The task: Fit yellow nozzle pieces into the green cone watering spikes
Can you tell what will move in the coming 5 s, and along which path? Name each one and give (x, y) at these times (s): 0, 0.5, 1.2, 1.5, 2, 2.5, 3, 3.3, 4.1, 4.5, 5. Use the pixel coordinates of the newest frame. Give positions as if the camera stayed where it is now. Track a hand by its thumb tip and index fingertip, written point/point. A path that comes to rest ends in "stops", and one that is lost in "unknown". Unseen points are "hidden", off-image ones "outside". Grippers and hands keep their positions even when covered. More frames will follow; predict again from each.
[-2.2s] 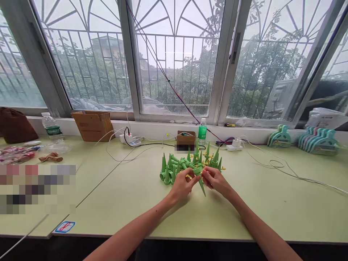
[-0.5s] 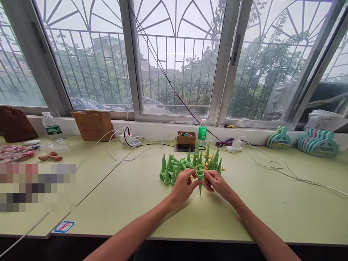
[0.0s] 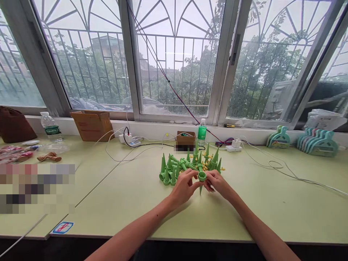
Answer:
left hand: (203, 182)/(201, 180) (204, 183)/(203, 179) (202, 183)/(204, 179) (202, 184)/(206, 178) (199, 181)/(197, 178) (201, 175)/(197, 181) (201, 179)/(199, 185) (201, 182)/(202, 186) (198, 171)/(195, 176) (201, 174)/(196, 182) (200, 175)/(195, 182)
right hand: (202, 173)/(209, 186) (202, 174)/(209, 188) (202, 173)/(208, 186) (201, 173)/(208, 187) (202, 171)/(208, 184) (201, 172)/(206, 182) (201, 173)/(209, 186) (201, 174)/(211, 189) (204, 167)/(208, 178) (202, 171)/(205, 181) (202, 171)/(206, 182)

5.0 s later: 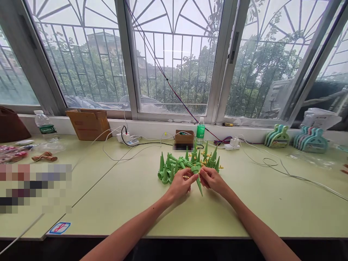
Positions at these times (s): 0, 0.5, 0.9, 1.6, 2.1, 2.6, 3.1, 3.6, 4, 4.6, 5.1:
left hand: (199, 174)/(193, 181) (201, 177)/(194, 180) (200, 177)/(195, 179) (200, 181)/(200, 176) (199, 182)/(201, 178) (193, 185)/(196, 180) (197, 174)/(194, 183) (199, 175)/(194, 186) (200, 177)/(196, 182) (200, 180)/(199, 178) (198, 183)/(202, 181)
right hand: (200, 170)/(204, 180) (201, 169)/(206, 181) (201, 168)/(207, 182) (201, 170)/(209, 182) (200, 172)/(208, 184) (197, 175)/(208, 186) (197, 175)/(208, 188) (197, 174)/(208, 187) stops

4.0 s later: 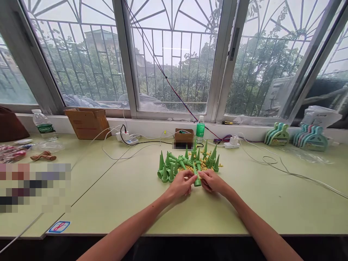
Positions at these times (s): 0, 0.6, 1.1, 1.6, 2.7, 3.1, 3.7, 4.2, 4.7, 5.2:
left hand: (200, 175)/(196, 181) (199, 179)/(199, 177) (197, 181)/(201, 179) (198, 170)/(194, 179) (199, 176)/(195, 179) (200, 177)/(198, 177) (199, 180)/(201, 177) (196, 182)/(198, 180) (198, 172)/(196, 183) (199, 172)/(198, 181)

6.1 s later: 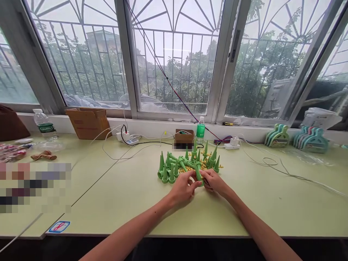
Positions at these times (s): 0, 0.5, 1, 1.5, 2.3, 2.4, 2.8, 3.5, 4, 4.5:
left hand: (202, 182)/(198, 183) (200, 181)/(203, 178) (202, 180)/(197, 184) (202, 179)/(199, 182) (200, 182)/(199, 185) (199, 183)/(200, 186) (203, 182)/(198, 185) (200, 175)/(196, 175) (198, 170)/(197, 179) (197, 169)/(196, 181)
right hand: (199, 171)/(207, 181) (199, 172)/(208, 181) (198, 172)/(206, 182) (199, 173)/(206, 183) (198, 173)/(206, 184) (198, 173)/(207, 184) (198, 173)/(206, 184) (198, 170)/(205, 181) (194, 178)/(203, 184) (192, 181)/(199, 187)

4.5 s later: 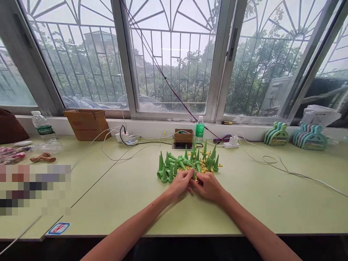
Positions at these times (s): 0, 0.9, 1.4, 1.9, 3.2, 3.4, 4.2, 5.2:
left hand: (196, 169)/(196, 180) (195, 169)/(195, 180) (196, 168)/(195, 179) (196, 168)/(195, 179) (192, 167)/(188, 176) (194, 170)/(191, 182) (201, 189)/(205, 184) (196, 175)/(198, 177)
right hand: (192, 181)/(199, 186) (193, 181)/(198, 187) (192, 181)/(200, 187) (193, 179)/(202, 185) (206, 165)/(208, 173) (206, 165)/(208, 172) (208, 171)/(207, 174) (211, 176)/(209, 176)

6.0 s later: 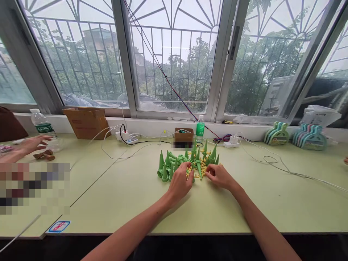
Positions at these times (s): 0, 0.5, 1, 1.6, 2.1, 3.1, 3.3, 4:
left hand: (193, 171)/(193, 165) (194, 175)/(194, 170) (193, 175)/(193, 175) (192, 172)/(192, 175) (195, 173)/(193, 176) stops
right hand: (206, 173)/(208, 176) (203, 171)/(206, 173) (203, 172)/(204, 173) (203, 172)/(203, 175) (202, 173)/(202, 176) (200, 175)/(201, 178) stops

